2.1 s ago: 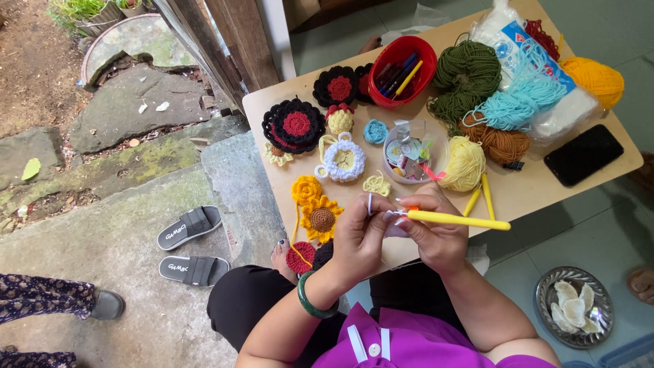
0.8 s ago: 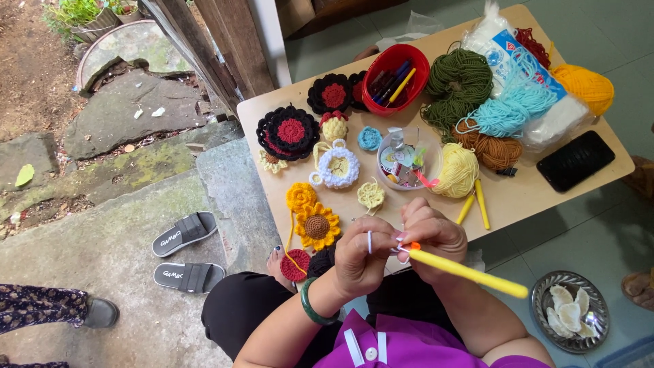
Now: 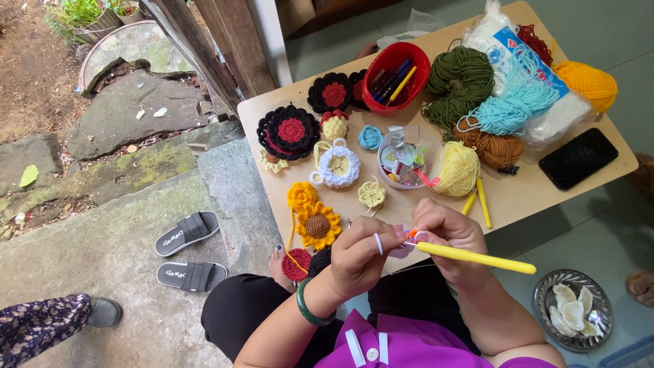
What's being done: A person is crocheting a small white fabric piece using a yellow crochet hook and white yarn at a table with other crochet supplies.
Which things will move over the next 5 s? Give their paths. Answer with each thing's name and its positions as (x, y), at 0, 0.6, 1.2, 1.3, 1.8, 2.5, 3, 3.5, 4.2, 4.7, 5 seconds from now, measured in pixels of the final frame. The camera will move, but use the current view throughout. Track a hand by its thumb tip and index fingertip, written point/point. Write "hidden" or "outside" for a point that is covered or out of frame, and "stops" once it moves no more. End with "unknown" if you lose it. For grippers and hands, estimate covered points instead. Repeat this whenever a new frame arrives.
yellow crochet hook: (470, 257) (459, 258) (455, 224) (457, 225) (446, 246) (455, 247) (451, 243) (456, 250) (471, 237) (478, 254) (472, 260)
white crochet piece with orange stitch marker: (402, 242) (405, 237) (395, 242) (396, 240) (395, 242) (399, 235) (391, 242) (388, 250) stops
left hand: (397, 239)/(406, 240) (395, 234)/(406, 235) (395, 225)/(394, 222) (399, 226)/(399, 215) (405, 226)/(385, 172) (407, 227)/(375, 168) (403, 234)/(374, 168) (399, 242)/(382, 174) (390, 244)/(385, 184) (388, 246)/(386, 189) (387, 243)/(386, 190)
right hand: (417, 233)/(414, 237) (412, 228)/(414, 236) (416, 227)/(408, 217) (420, 226)/(410, 216) (410, 234)/(409, 215) (418, 229)/(418, 223) (417, 239)/(418, 234) (418, 243)/(426, 238) (439, 241)/(429, 238) (436, 255)/(427, 252) (426, 254)/(418, 250)

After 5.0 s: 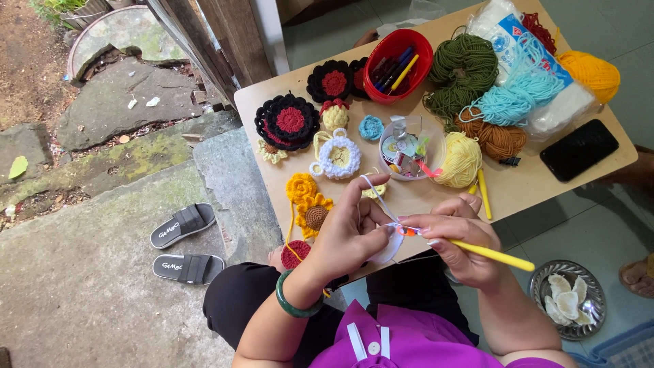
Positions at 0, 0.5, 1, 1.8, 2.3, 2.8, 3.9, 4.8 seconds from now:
yellow crochet hook: (477, 249) (467, 268) (456, 276) (491, 256) (473, 248) (465, 256) (460, 244) (473, 236)
white crochet piece with orange stitch marker: (389, 244) (395, 226) (400, 229) (393, 241) (396, 241) (395, 238) (381, 229) (376, 236)
left hand: (390, 233)/(389, 179) (390, 221)/(391, 185) (403, 226)/(378, 180) (399, 235)/(381, 165) (400, 237)/(386, 170) (394, 219)/(390, 158) (397, 225)/(373, 162) (392, 235)/(385, 171)
right hand: (430, 244)/(421, 240) (424, 248)/(413, 240) (426, 252)/(418, 238) (453, 256)/(435, 243) (440, 251)/(421, 241) (431, 252)/(417, 240) (441, 254)/(427, 240) (456, 242)/(433, 231)

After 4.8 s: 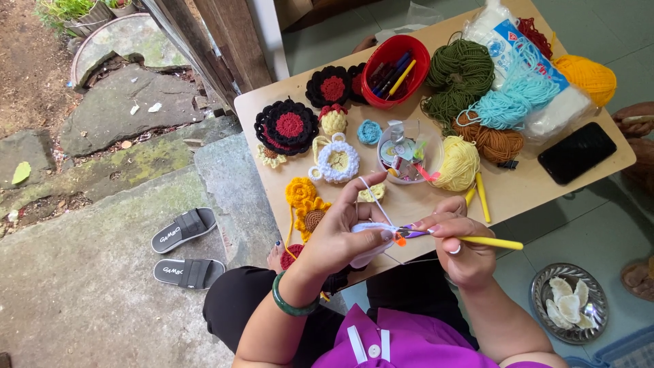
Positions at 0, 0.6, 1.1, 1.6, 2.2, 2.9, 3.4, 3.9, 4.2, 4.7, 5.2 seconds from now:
yellow crochet hook: (470, 239) (467, 242) (475, 228) (480, 254) (464, 282) (480, 260) (461, 257) (458, 266) (459, 274) (469, 249) (476, 231)
white crochet piece with orange stitch marker: (374, 239) (388, 245) (388, 242) (385, 241) (391, 237) (391, 238) (391, 238) (395, 241) (404, 256) (386, 240) (382, 250)
left hand: (390, 238)/(383, 176) (404, 248)/(405, 188) (395, 233)/(397, 190) (388, 234)/(393, 190) (399, 232)/(393, 189) (401, 234)/(391, 179) (400, 234)/(401, 188) (412, 234)/(408, 187) (420, 249)/(416, 200) (396, 238)/(397, 189) (388, 248)/(410, 209)
right hand: (453, 245)/(431, 235) (445, 247)/(426, 237) (456, 235)/(434, 230) (442, 259)/(426, 246) (424, 270)/(425, 255) (452, 269)/(432, 246) (432, 259)/(413, 245) (428, 268)/(419, 256) (431, 276)/(428, 267) (448, 259)/(433, 249) (460, 242)/(439, 239)

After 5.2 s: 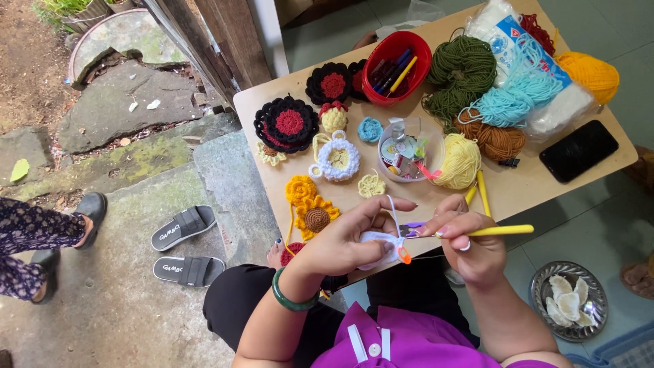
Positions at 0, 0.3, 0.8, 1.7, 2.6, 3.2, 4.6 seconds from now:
yellow crochet hook: (477, 231) (478, 226) (479, 231) (479, 236) (479, 223) (473, 264) (474, 252)
white crochet piece with orange stitch marker: (382, 249) (382, 244) (385, 241) (389, 241) (392, 242) (391, 235) (392, 234)
left hand: (388, 248)/(410, 209) (390, 245)/(410, 203) (394, 237)/(405, 192) (398, 240)/(414, 198) (400, 239)/(406, 215) (394, 230)/(402, 204) (397, 231)/(404, 193)
right hand: (461, 242)/(440, 239) (464, 234)/(442, 231) (461, 235)/(441, 231) (458, 242)/(440, 235) (463, 232)/(442, 230) (435, 260)/(424, 245) (452, 253)/(429, 242)

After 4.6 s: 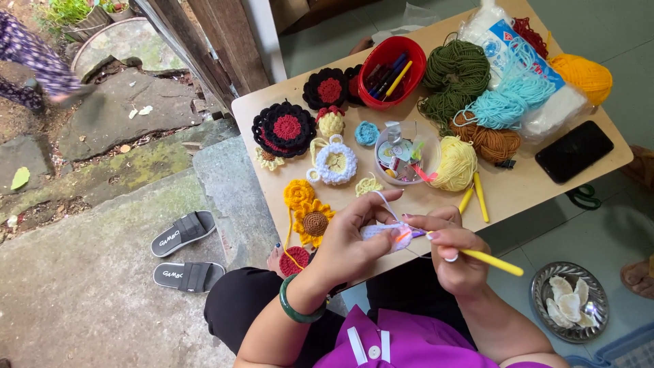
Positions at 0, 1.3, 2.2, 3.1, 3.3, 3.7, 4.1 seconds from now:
yellow crochet hook: (470, 252) (467, 247) (465, 231) (477, 258) (449, 273) (489, 249) (472, 242)
left hand: (395, 233)/(401, 196) (397, 233)/(391, 179) (402, 241)/(407, 198) (393, 234)/(399, 200) (401, 228)/(393, 188) (399, 234)/(401, 195) (399, 239)/(405, 199)
right hand: (448, 254)/(426, 243) (446, 253)/(433, 248) (452, 236)/(434, 233) (440, 256)/(428, 244) (416, 259)/(413, 249) (468, 255)/(444, 243) (456, 246)/(433, 237)

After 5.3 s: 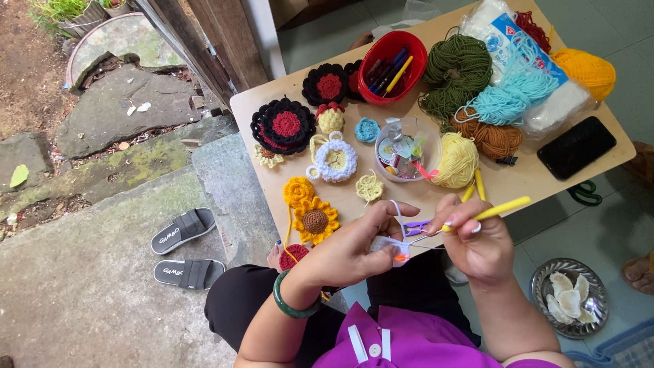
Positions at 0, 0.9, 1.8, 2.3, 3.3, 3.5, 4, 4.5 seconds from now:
yellow crochet hook: (478, 217) (475, 186) (452, 203) (456, 209) (445, 199) (444, 206) (445, 198) (453, 198)
white crochet piece with orange stitch marker: (391, 249) (397, 207) (384, 205) (357, 202) (373, 217) (383, 214) (390, 222) (385, 227)
left hand: (393, 254)/(416, 214) (364, 214)/(378, 194) (390, 215)/(379, 204) (385, 216)/(399, 220) (366, 201)/(374, 180) (388, 214)/(389, 185) (392, 225)/(377, 219) (355, 200)/(380, 205)
right hand: (471, 227)/(450, 229) (478, 186)/(464, 186) (440, 201)/(424, 196) (442, 205)/(425, 199) (432, 198)/(415, 197) (427, 206)/(411, 201) (438, 201)/(422, 200) (452, 202)/(438, 202)

